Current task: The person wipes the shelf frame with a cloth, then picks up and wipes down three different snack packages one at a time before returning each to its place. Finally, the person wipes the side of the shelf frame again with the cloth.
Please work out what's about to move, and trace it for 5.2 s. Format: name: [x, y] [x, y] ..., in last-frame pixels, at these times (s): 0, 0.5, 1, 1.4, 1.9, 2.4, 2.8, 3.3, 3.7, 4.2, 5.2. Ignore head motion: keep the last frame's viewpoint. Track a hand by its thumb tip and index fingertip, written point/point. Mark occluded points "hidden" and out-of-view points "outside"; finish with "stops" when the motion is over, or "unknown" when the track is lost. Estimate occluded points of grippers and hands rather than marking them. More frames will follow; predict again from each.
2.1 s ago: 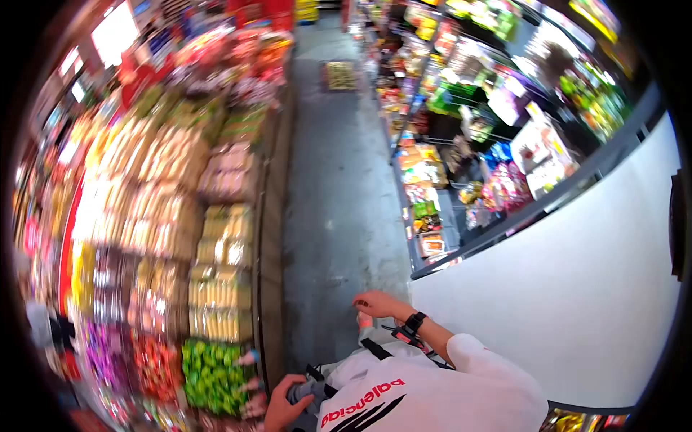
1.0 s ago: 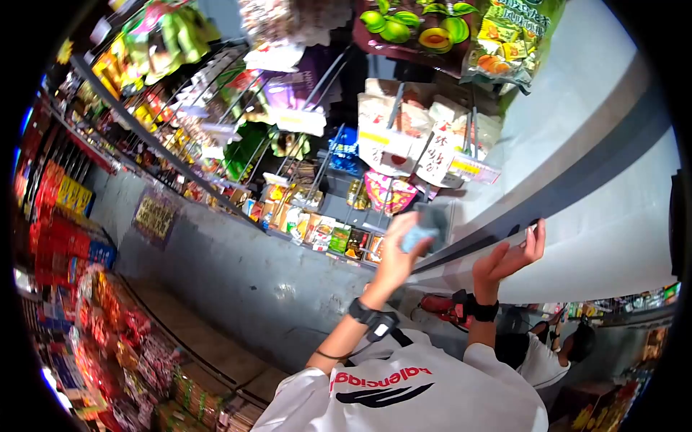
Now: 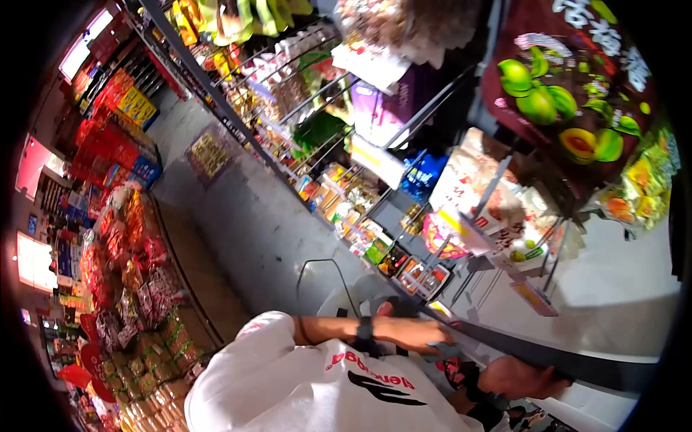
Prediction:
light blue cloth: [441, 347] [375, 211] hidden hidden hidden [412, 249] [444, 252] [420, 242] [396, 232] [358, 218] hidden
left hand: [440, 345]/[454, 333] [370, 217]/[367, 214] [417, 162]/[418, 160] [436, 144]/[435, 142] [409, 177]/[406, 167] [423, 241]/[410, 228] [449, 250]/[438, 244] [462, 209]/[465, 207] [452, 232]/[450, 225] [363, 204]/[354, 195] [359, 133]/[355, 134]
right hand: [538, 344]/[558, 352] [520, 360]/[562, 354] [543, 336]/[565, 341] [542, 340]/[556, 334] [545, 338]/[553, 328] [541, 337]/[545, 328] [536, 338]/[539, 329] [530, 327]/[528, 323] [530, 324]/[532, 327] [531, 334]/[531, 327] [539, 332]/[550, 320]

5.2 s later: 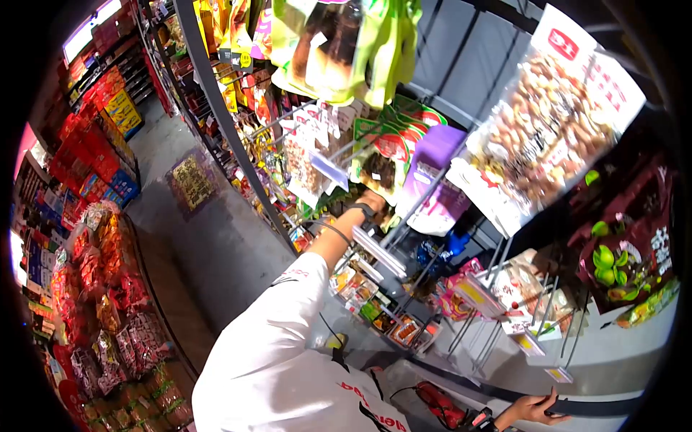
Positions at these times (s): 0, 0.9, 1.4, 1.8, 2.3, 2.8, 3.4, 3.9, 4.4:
light blue cloth: hidden [331, 210] [329, 200] [328, 195] [307, 215] [383, 274] [462, 342] [473, 312] [490, 340]
left hand: [381, 204]/[376, 204] [322, 219]/[321, 207] [322, 204]/[320, 205] [323, 200]/[323, 196] [301, 216]/[298, 208] [382, 278]/[386, 261] [462, 347]/[455, 339] [469, 314]/[467, 304] [482, 353]/[481, 350]
right hand: [554, 392]/[561, 383] [552, 390]/[559, 388] [553, 392]/[556, 386] [553, 390]/[558, 385] [552, 388]/[556, 382] [549, 394]/[554, 385] [551, 399]/[562, 407] [546, 394]/[549, 394] [546, 395]/[548, 395]

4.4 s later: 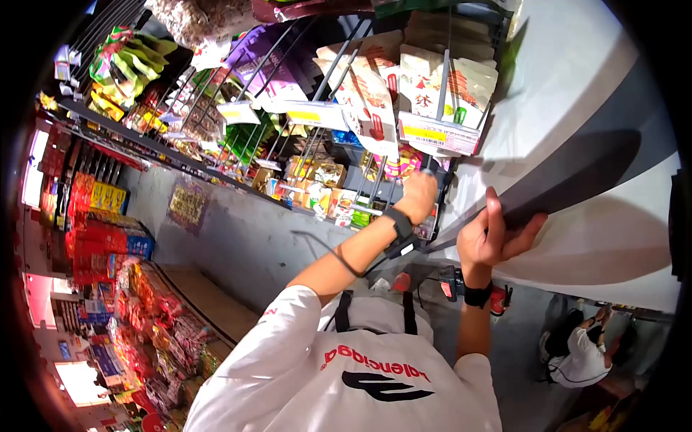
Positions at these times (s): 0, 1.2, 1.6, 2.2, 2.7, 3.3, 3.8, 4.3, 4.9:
light blue cloth: [429, 173] [358, 241] [394, 278] [381, 128] [366, 146] [361, 169] [354, 136] [408, 167] [587, 321]
white snack pouch with red print: [365, 106] [365, 106] [365, 106] [364, 124] [350, 129] [344, 127] [342, 119] [350, 125] [347, 107]
left hand: [427, 191]/[426, 188] [344, 267]/[348, 223] [314, 158]/[306, 136] [343, 117]/[358, 110] [327, 127]/[347, 128] [349, 142]/[334, 114] [334, 145]/[341, 122] [364, 160]/[350, 128] [381, 211]/[375, 214]
right hand: [491, 194]/[489, 192] [387, 250]/[405, 210] [411, 264]/[405, 248] [354, 148]/[367, 120] [352, 163]/[352, 134] [373, 157]/[373, 139] [358, 115]/[349, 104] [367, 140]/[347, 138] [465, 335]/[515, 319]

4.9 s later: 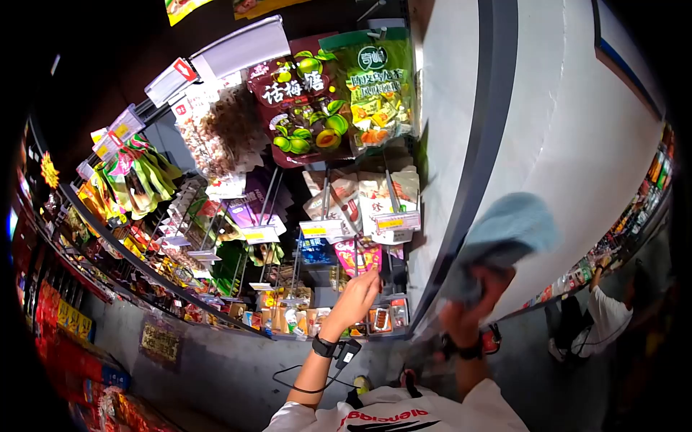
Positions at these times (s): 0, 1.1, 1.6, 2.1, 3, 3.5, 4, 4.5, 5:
light blue cloth: [500, 240] hidden [462, 220] [456, 250] [428, 302] [421, 313] [421, 314] [419, 316] [417, 322]
left hand: [377, 278]/[373, 283] [392, 332]/[392, 333] [370, 347]/[371, 350] [383, 351]/[382, 355] [421, 320]/[416, 309] [406, 335]/[403, 325] [343, 306]/[341, 305] [348, 285]/[325, 284] [348, 291]/[330, 286]
right hand: [454, 285]/[469, 262] [480, 75]/[483, 22] [444, 216]/[484, 197] [442, 243]/[477, 237] [420, 296]/[438, 293] [415, 309]/[429, 308] [414, 310]/[429, 309] [413, 310]/[427, 312] [409, 320]/[425, 318]

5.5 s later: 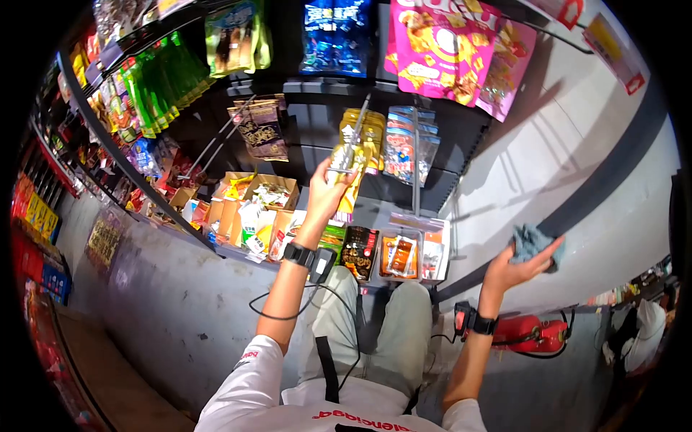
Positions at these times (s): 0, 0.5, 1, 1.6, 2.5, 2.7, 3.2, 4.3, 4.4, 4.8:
light blue cloth: [534, 246] [385, 302] [372, 290] [350, 288] [387, 303] [373, 291] [351, 291] [377, 321] stops
yellow-gold snack pouch: [346, 178] [337, 211] [348, 268] [335, 275] [357, 302] [351, 298] [324, 270] [341, 198] [347, 179] [362, 147]
left hand: [354, 168]/[337, 154] [313, 211]/[328, 211] [332, 279]/[323, 259] [314, 293]/[345, 280] [353, 296]/[342, 274] [346, 303]/[353, 295] [320, 274]/[342, 271] [333, 177]/[340, 183] [339, 161]/[344, 168] [393, 182]/[383, 168]
right hand: [519, 240]/[562, 235] [386, 306]/[396, 283] [373, 276]/[351, 265] [336, 331]/[336, 290] [371, 302]/[372, 292] [358, 299]/[376, 272] [338, 321]/[337, 299] [381, 312]/[380, 313] stops

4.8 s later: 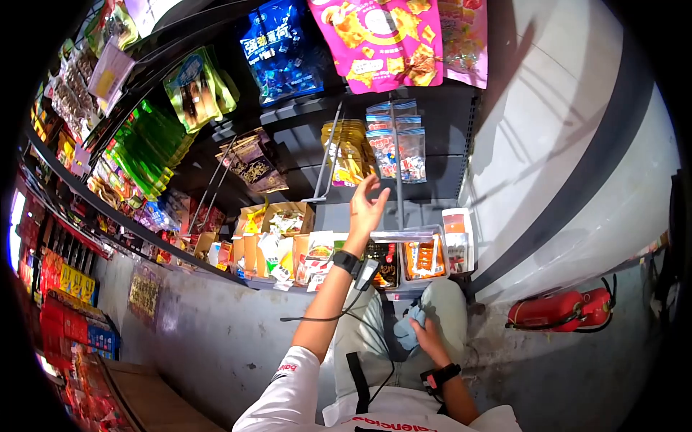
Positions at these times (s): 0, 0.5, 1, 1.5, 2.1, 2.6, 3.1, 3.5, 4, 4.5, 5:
light blue cloth: [409, 326] [410, 325] [453, 311] [397, 318] [377, 310] [401, 315] [420, 348] [437, 309] [438, 271] [446, 271] [447, 272]
clear candy bag with blue stripes: [397, 156] [402, 164] [392, 282] [376, 301] [373, 313] [366, 323] [393, 328] [410, 301] [401, 263] [404, 256] [407, 255]
left hand: [387, 187]/[375, 174] [406, 174]/[398, 169] [379, 285]/[375, 261] [368, 319]/[384, 303] [343, 320]/[371, 311] [372, 330]/[347, 304] [382, 329]/[374, 308] [382, 305]/[377, 284] [375, 267]/[366, 248] [390, 230]/[390, 219] [396, 227]/[393, 222]
right hand: [412, 317]/[414, 319] [413, 317]/[412, 319] [452, 315]/[451, 305] [376, 354]/[380, 321] [359, 343]/[354, 311] [401, 327]/[397, 303] [422, 331]/[405, 327] [422, 322]/[421, 301] [421, 283]/[415, 265] [420, 287]/[419, 262] [423, 291]/[419, 264]

